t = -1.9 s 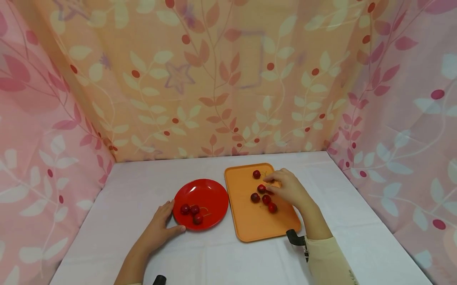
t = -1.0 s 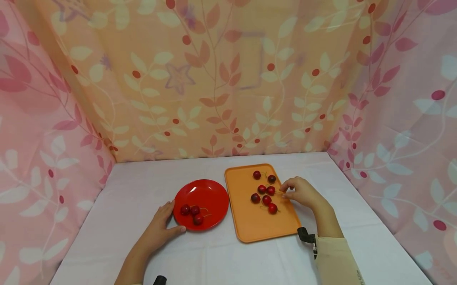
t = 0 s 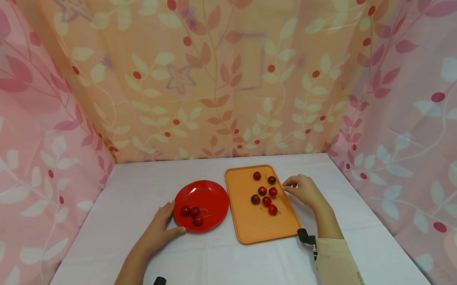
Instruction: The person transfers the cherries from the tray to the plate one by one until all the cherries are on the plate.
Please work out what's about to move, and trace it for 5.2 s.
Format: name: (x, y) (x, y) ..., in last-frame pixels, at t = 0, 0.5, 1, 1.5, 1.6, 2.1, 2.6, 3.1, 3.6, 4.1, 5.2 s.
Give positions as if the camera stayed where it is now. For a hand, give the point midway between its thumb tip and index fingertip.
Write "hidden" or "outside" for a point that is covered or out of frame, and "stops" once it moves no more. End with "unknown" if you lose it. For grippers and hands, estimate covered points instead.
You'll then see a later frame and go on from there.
red cherry: (273, 192) (271, 187) (264, 185) (257, 187) (255, 186) (241, 185) (227, 188) (212, 197) (205, 207) (203, 211) (203, 213)
right hand: (284, 189) (283, 183) (275, 181) (268, 182) (267, 182) (252, 180) (237, 182) (222, 191) (213, 200) (212, 204) (214, 209)

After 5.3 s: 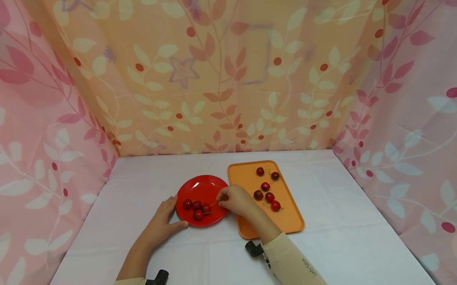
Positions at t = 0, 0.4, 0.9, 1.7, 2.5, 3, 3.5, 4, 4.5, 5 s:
red cherry: (276, 206) (276, 206) hidden hidden hidden hidden (273, 204) (269, 198) (260, 194) (251, 191)
right hand: (217, 204) (222, 201) (235, 198) (254, 197) (264, 203) (263, 205) (265, 199) (266, 191) (261, 187) (252, 184)

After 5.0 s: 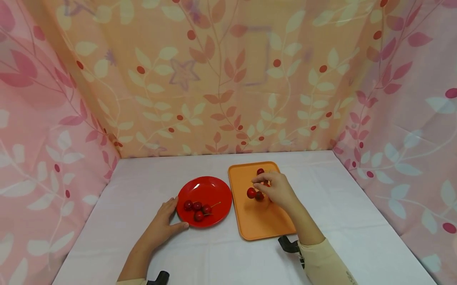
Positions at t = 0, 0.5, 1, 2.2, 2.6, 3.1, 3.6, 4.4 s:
red cherry: (251, 192) (236, 191) (223, 200) (216, 210) stops
right hand: (253, 185) (238, 182) (222, 190) (213, 200) (214, 200) (218, 197) (227, 194) (248, 193)

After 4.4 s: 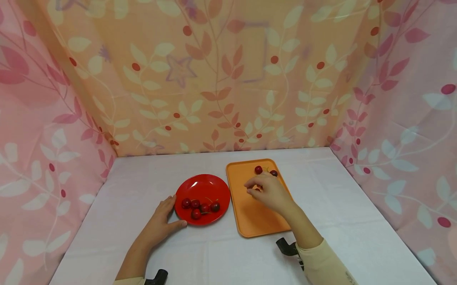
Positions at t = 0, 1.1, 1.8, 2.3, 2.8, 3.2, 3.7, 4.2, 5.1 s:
red cherry: (264, 185) (264, 185) (264, 185) (264, 185) (266, 187) (260, 181) (260, 183) (260, 181) (247, 171)
right hand: (246, 190) (272, 179) (272, 180) (273, 180) (273, 182) (271, 182) (272, 184) (272, 182) (259, 174)

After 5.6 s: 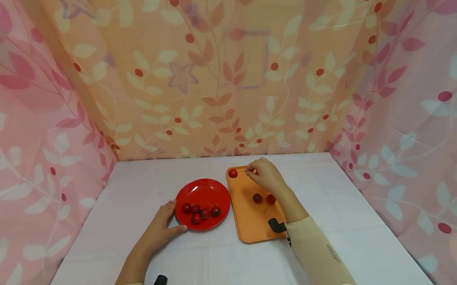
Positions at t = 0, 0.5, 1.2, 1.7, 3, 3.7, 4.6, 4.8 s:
red cherry: (233, 173) (216, 177) (206, 196) (202, 203) stops
right hand: (246, 174) (229, 176) (217, 190) (213, 195) (217, 196) (241, 193) (261, 209) (262, 212)

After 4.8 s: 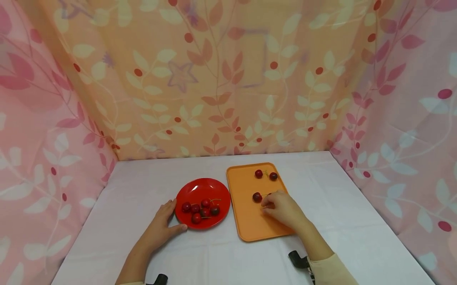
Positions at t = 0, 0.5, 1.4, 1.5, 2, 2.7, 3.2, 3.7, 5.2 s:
red cherry: hidden (270, 196) (269, 190) (269, 189) (271, 188) (261, 185) (246, 185) (224, 184) (199, 199)
right hand: (262, 211) (262, 214) (278, 203) (280, 201) (283, 196) (277, 192) (262, 190) (240, 186) (210, 190)

